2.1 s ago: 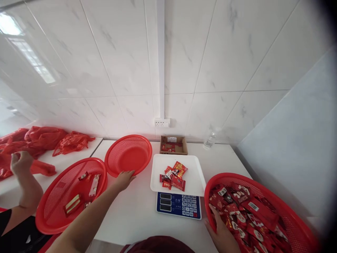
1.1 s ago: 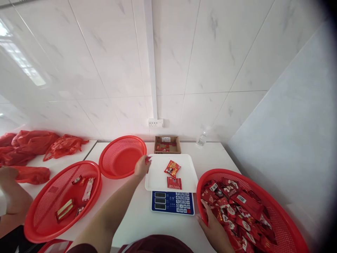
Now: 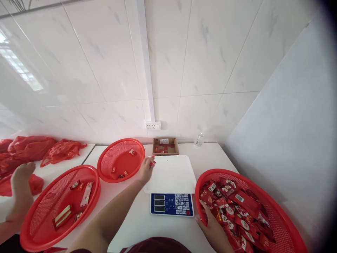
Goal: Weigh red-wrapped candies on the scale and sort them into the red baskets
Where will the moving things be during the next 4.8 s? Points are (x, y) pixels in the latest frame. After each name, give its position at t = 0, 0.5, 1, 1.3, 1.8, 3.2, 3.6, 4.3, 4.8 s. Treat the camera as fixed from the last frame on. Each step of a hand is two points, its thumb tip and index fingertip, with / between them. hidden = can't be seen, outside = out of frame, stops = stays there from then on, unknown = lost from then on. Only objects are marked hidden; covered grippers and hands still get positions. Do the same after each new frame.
pair of orange and red candy packets: (152, 162) (124, 164) stops
red and white wrapped candy: hidden hidden hidden hidden hidden (168, 186) (165, 177) stops
left hand: (151, 165)/(153, 159) (143, 179)/(138, 169) (155, 188)/(151, 176) (158, 192)/(155, 180) (158, 194)/(157, 183) (170, 183)/(170, 184) (166, 180)/(158, 169) (168, 189)/(164, 182) (174, 197)/(172, 196)
right hand: (196, 214)/(199, 201) (221, 224)/(215, 204) (234, 207)/(230, 207) (225, 207)/(229, 202) unknown

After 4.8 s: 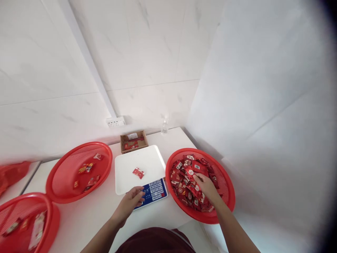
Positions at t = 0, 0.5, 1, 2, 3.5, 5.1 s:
red candy packet with round logo: (197, 178) (142, 184) (129, 171) stops
left hand: (146, 191)/(145, 189) (137, 184)/(136, 183) (136, 198)/(136, 196) (139, 199)/(139, 198) (137, 208)/(138, 204) (107, 214)/(113, 210)
right hand: (194, 175)/(193, 180) (159, 188)/(158, 192) (194, 183)/(198, 178) unknown

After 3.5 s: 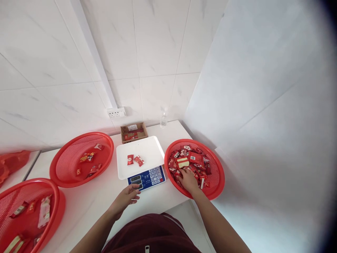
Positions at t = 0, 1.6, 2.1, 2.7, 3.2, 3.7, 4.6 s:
red candy packet with gold print: hidden hidden hidden (171, 159) (142, 173) (135, 162) (136, 157)
handful of red and white candy packets: hidden hidden hidden (167, 169) (125, 191) (115, 195) (119, 190)
left hand: (140, 189)/(140, 187) (112, 195)/(116, 193) (124, 187)/(127, 187) (137, 183)/(141, 177) (125, 187)/(127, 182) (115, 191)/(117, 186) (118, 188)/(116, 178)
right hand: (179, 176)/(179, 170) (185, 178)/(193, 169) unknown

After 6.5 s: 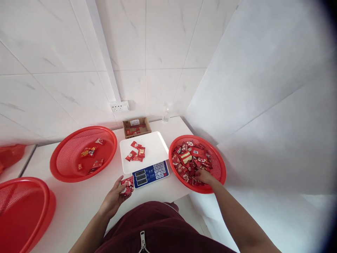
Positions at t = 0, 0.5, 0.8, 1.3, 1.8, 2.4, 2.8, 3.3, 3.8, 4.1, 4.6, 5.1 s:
handful of red and white candy packets: (127, 186) (126, 188) (127, 187) (127, 188) (126, 190) (120, 195) (117, 196) (135, 195) (142, 196) (144, 196) (144, 194) (153, 184)
left hand: (127, 183)/(123, 176) (125, 185)/(122, 178) (127, 184)/(123, 177) (127, 185)/(124, 177) (127, 185)/(124, 179) (120, 190)/(116, 185) (116, 192)/(113, 186) (139, 193)/(138, 183) (139, 197)/(136, 182) (144, 200)/(139, 177) (142, 193)/(139, 191) (137, 188)/(138, 182)

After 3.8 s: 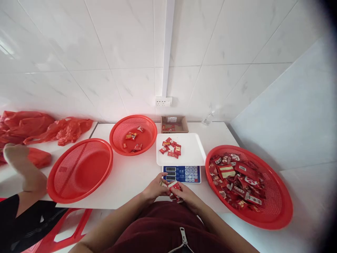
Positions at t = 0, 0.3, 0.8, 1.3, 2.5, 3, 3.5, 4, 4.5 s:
small red plastic basket: (133, 135) (133, 135) (133, 135) (133, 135) (135, 134) (97, 134) (93, 134) stops
red perforated plastic basket: (80, 170) (80, 170) (80, 170) (80, 170) (80, 170) (80, 170) (125, 159) (132, 151) (132, 151)
handful of red and white candy packets: (174, 190) (176, 191) (176, 189) (187, 183) (213, 174) hidden hidden hidden hidden
left hand: (171, 190)/(168, 174) (176, 194)/(172, 171) (174, 187)/(171, 184) (170, 180)/(170, 175) (119, 158)/(126, 148) (104, 157)/(102, 153) (103, 150)/(98, 145) (167, 152)/(164, 140) (184, 154)/(180, 145)
right hand: (171, 187)/(171, 187) (174, 189)/(172, 183) (172, 189)/(173, 184) (186, 181)/(186, 179) (211, 176)/(211, 172) (211, 176)/(209, 173) stops

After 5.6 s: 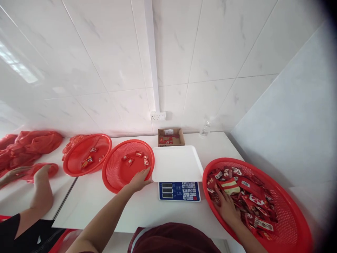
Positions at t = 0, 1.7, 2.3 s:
left hand: (151, 179)/(150, 167) (158, 184)/(159, 176) (161, 188)/(163, 181)
right hand: (211, 198)/(215, 188) (219, 211)/(216, 197) (227, 204)/(225, 201)

